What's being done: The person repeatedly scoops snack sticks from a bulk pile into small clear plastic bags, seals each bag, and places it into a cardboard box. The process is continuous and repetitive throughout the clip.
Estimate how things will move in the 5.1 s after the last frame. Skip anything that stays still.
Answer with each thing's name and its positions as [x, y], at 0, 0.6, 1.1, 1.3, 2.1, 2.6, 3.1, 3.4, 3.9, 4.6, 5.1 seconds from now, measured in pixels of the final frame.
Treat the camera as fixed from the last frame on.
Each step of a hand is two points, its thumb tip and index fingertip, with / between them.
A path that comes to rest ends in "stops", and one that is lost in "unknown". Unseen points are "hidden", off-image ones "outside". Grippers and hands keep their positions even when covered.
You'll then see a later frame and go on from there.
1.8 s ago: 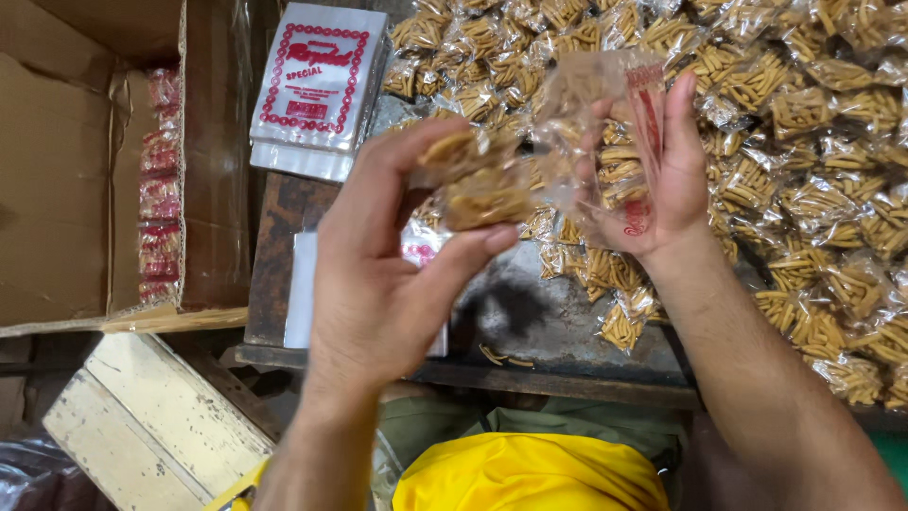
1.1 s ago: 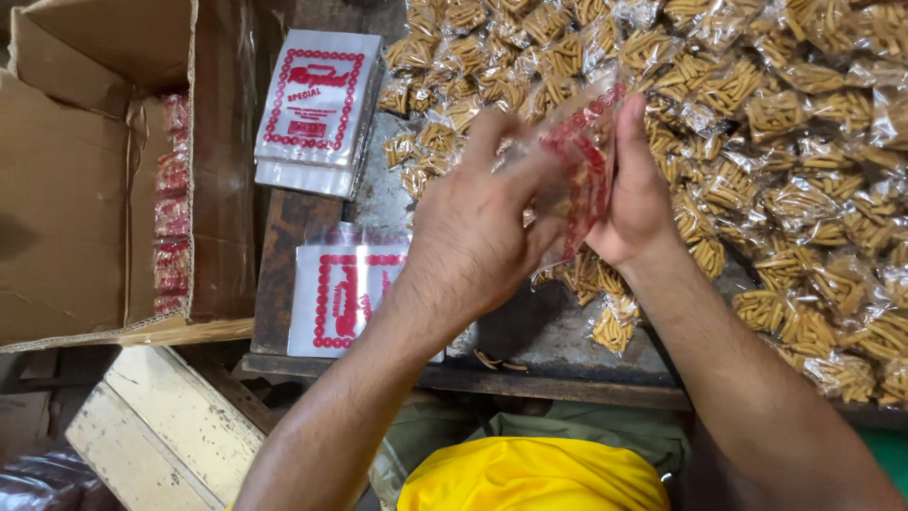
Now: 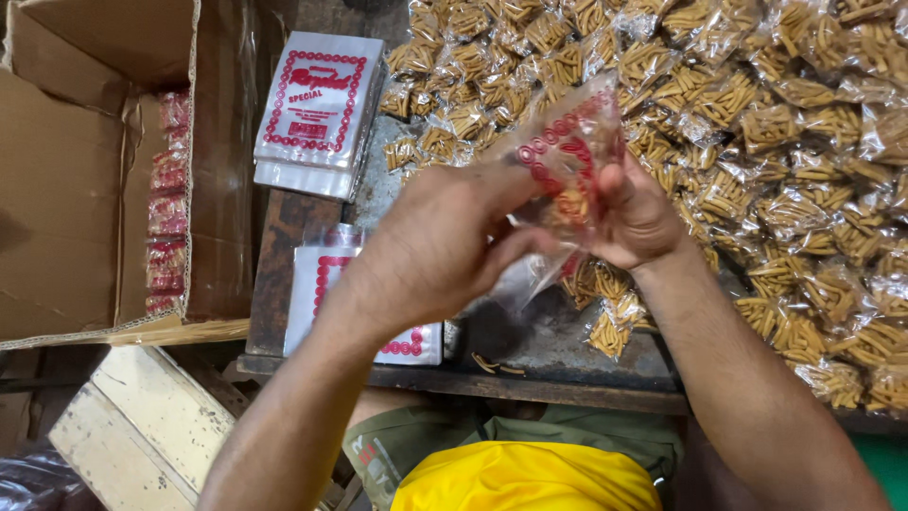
clear plastic bag with red print: [560, 182] [563, 193] [584, 168] [599, 145] [582, 156] [571, 165] [570, 165] [577, 153] [572, 158] [567, 160] [571, 177]
bunch of small snack stick packets: [575, 192] [574, 193] [591, 199] [610, 179] [584, 195] [574, 202] [576, 201] [583, 191] [578, 196] [573, 197] [583, 203]
bunch of small snack stick packets: hidden hidden hidden hidden [513, 295] [523, 314] [534, 287] [519, 252] [486, 262] [479, 288] [481, 271]
left hand: [555, 248]/[547, 221] [536, 232]/[521, 226] [498, 154]/[500, 133] [506, 213]/[516, 189] [490, 307]/[501, 307] [510, 330]/[535, 306] [523, 301]/[531, 284] [492, 277]/[511, 271] [462, 261]/[488, 262] [459, 301]/[491, 283] [466, 292]/[482, 267]
right hand: [605, 187]/[546, 155] [605, 194]/[542, 154] [659, 166]/[585, 138] [675, 155]/[606, 109] [658, 157]/[589, 115] [646, 163]/[572, 125] [646, 163]/[577, 128] [651, 156]/[585, 120] [646, 158]/[582, 122] [645, 157]/[575, 129] [666, 129]/[571, 138]

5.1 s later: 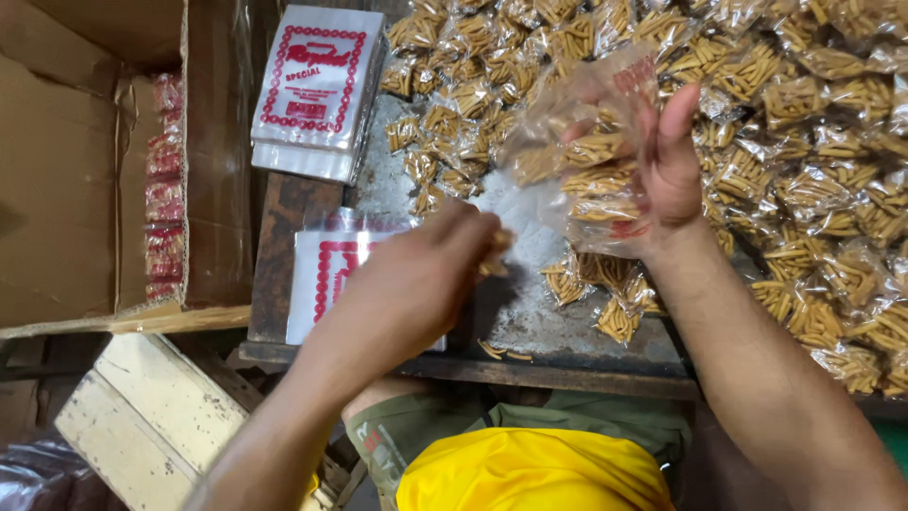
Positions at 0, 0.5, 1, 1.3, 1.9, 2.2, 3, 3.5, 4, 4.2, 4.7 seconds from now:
clear plastic bag with red print: [589, 153] [596, 158] [588, 146] [584, 174] [589, 177] [589, 178] [585, 184] [573, 199] [567, 199] [558, 194] [551, 188]
bunch of small snack stick packets: [600, 182] [579, 209] hidden hidden hidden hidden hidden hidden hidden hidden hidden
bunch of small snack stick packets: [492, 253] [560, 148] [573, 144] [580, 163] [578, 177] [578, 185] hidden hidden hidden hidden hidden
left hand: [477, 275]/[493, 249] [523, 197]/[548, 104] [518, 166]/[561, 127] [540, 166]/[548, 140] [517, 188]/[521, 173] [533, 204]/[515, 169] [551, 195]/[578, 147] [547, 200]/[568, 148] [550, 197]/[545, 175] [526, 207]/[536, 174] [527, 218]/[517, 215]
right hand: [692, 101]/[589, 112] [668, 119]/[566, 117] [646, 135]/[565, 133] [631, 176]/[566, 119] [638, 180]/[579, 144] [638, 183]/[585, 122] [656, 151]/[570, 120] [631, 161]/[571, 159] [611, 179]/[536, 154] [600, 176]/[544, 169] [584, 211]/[522, 173]

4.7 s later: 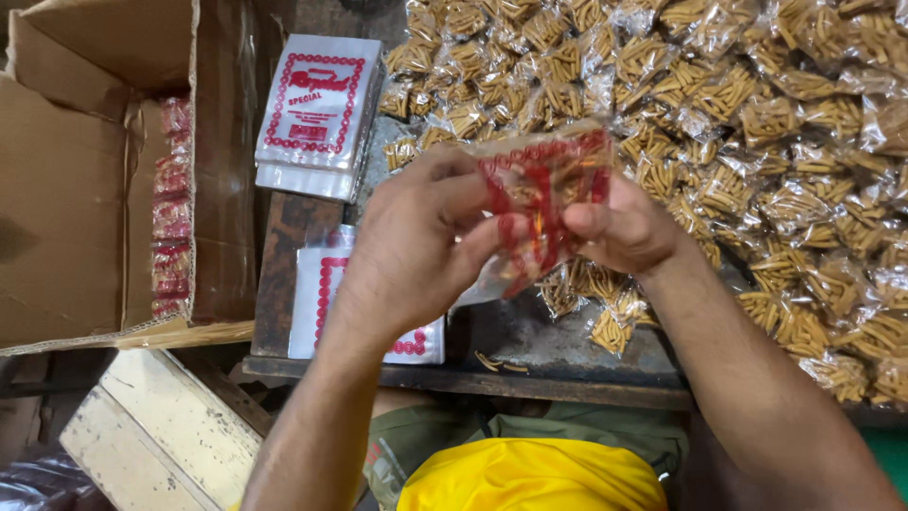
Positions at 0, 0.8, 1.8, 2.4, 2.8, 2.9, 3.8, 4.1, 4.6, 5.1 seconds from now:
clear plastic bag with red print: [539, 206] [530, 199] [540, 210] [570, 136] [520, 162] [516, 194] [543, 314] [549, 332] [555, 349] [562, 346]
left hand: [517, 234]/[507, 231] [516, 241]/[508, 226] [522, 202]/[521, 185] [438, 190]/[417, 129] [468, 174]/[493, 158] [472, 190]/[504, 186] [524, 298]/[528, 288] [522, 342]/[515, 337] [515, 349]/[511, 358] [512, 320]/[519, 279]
right hand: [570, 227]/[512, 192] [562, 224]/[510, 162] [574, 214]/[526, 205] [625, 172]/[567, 118] [661, 192]/[585, 127] [660, 215]/[597, 144] [558, 323]/[539, 289] [564, 339]/[554, 322] [580, 348]/[566, 335] [610, 318]/[589, 294]

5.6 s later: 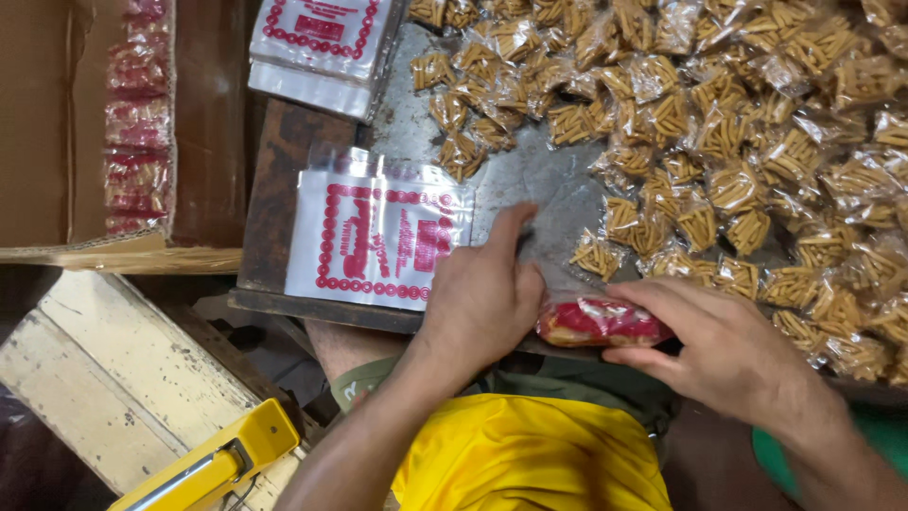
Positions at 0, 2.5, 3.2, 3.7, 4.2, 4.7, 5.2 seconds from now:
clear plastic bag with red print: [380, 238] [380, 238] [380, 238] [380, 238] [380, 238] [386, 219] [469, 208]

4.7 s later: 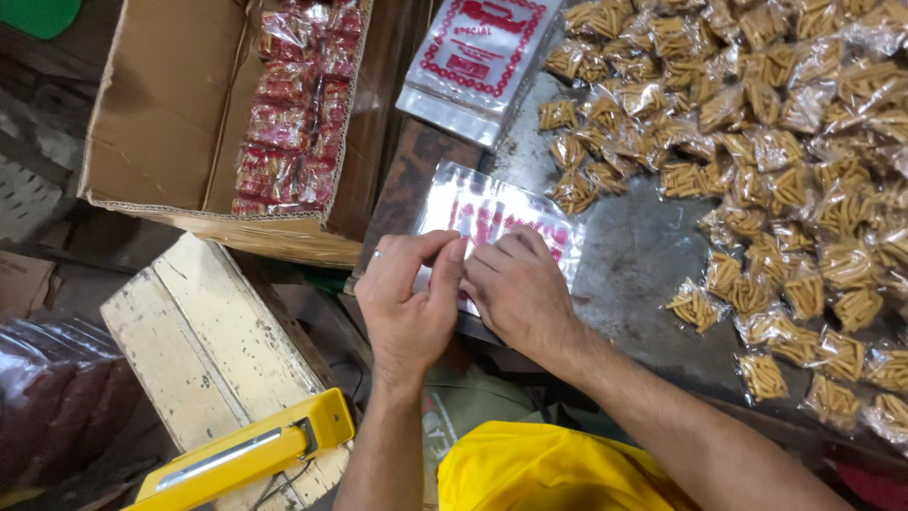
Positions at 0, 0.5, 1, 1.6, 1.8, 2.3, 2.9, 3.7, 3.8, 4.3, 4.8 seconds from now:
clear plastic bag with red print: [499, 234] [582, 235] [630, 272] [602, 277] [630, 202] [674, 206] [807, 163] [728, 145] [724, 147] [711, 155] [752, 148]
bunch of small snack stick packets: hidden hidden hidden hidden hidden hidden [571, 175] [619, 208] [623, 197] [630, 186] [637, 176]
left hand: [459, 247]/[460, 239] [553, 246]/[527, 186] [663, 241]/[669, 184] [615, 274]/[636, 275] [595, 288]/[606, 202] [620, 292]/[644, 204] [592, 195]/[549, 183] [626, 220]/[622, 222] [614, 206]/[614, 203] [641, 218]/[642, 200] [621, 194]/[614, 189]
right hand: [459, 290]/[475, 287] [616, 262]/[613, 246] [714, 274]/[711, 260] [648, 254]/[654, 277] [597, 293]/[625, 325] [750, 223]/[684, 209] [853, 190]/[823, 156] [829, 171]/[807, 137] [825, 173]/[803, 129] [833, 172]/[809, 128] [838, 177]/[834, 135]

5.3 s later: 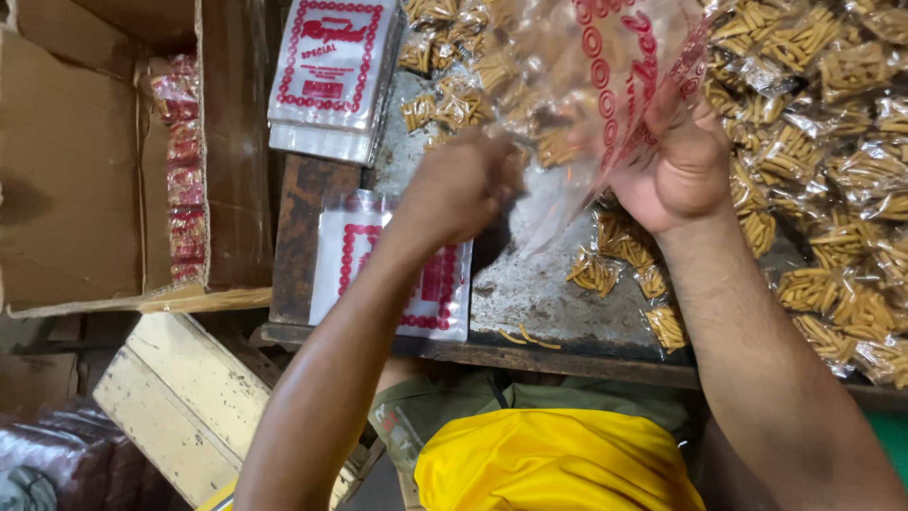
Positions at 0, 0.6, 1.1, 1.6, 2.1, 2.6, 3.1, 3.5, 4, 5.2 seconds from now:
clear plastic bag with red print: [603, 92] [590, 101] [600, 90] [588, 92] [590, 88] [538, 99] [519, 116] [531, 111] [573, 146] [600, 216]
bunch of small snack stick packets: [511, 168] [528, 227] [534, 239] [540, 251] [382, 203] [504, 144] [508, 135] [542, 99] [592, 140] [601, 223]
left hand: [509, 202]/[522, 189] [513, 246]/[517, 235] [521, 290]/[551, 259] [529, 273]/[532, 258] [445, 263]/[393, 161] [525, 183]/[492, 110] [521, 177]/[489, 115] [511, 192]/[503, 177] [564, 227]/[563, 188] [621, 261]/[599, 208]
right hand: [652, 112]/[632, 62] [651, 107]/[615, 86] [651, 101]/[622, 69] [646, 107]/[608, 75] [641, 110]/[618, 68] [602, 123]/[638, 44] [499, 205]/[524, 153] [493, 206]/[491, 199] [524, 281]/[517, 251] [618, 222]/[582, 184]

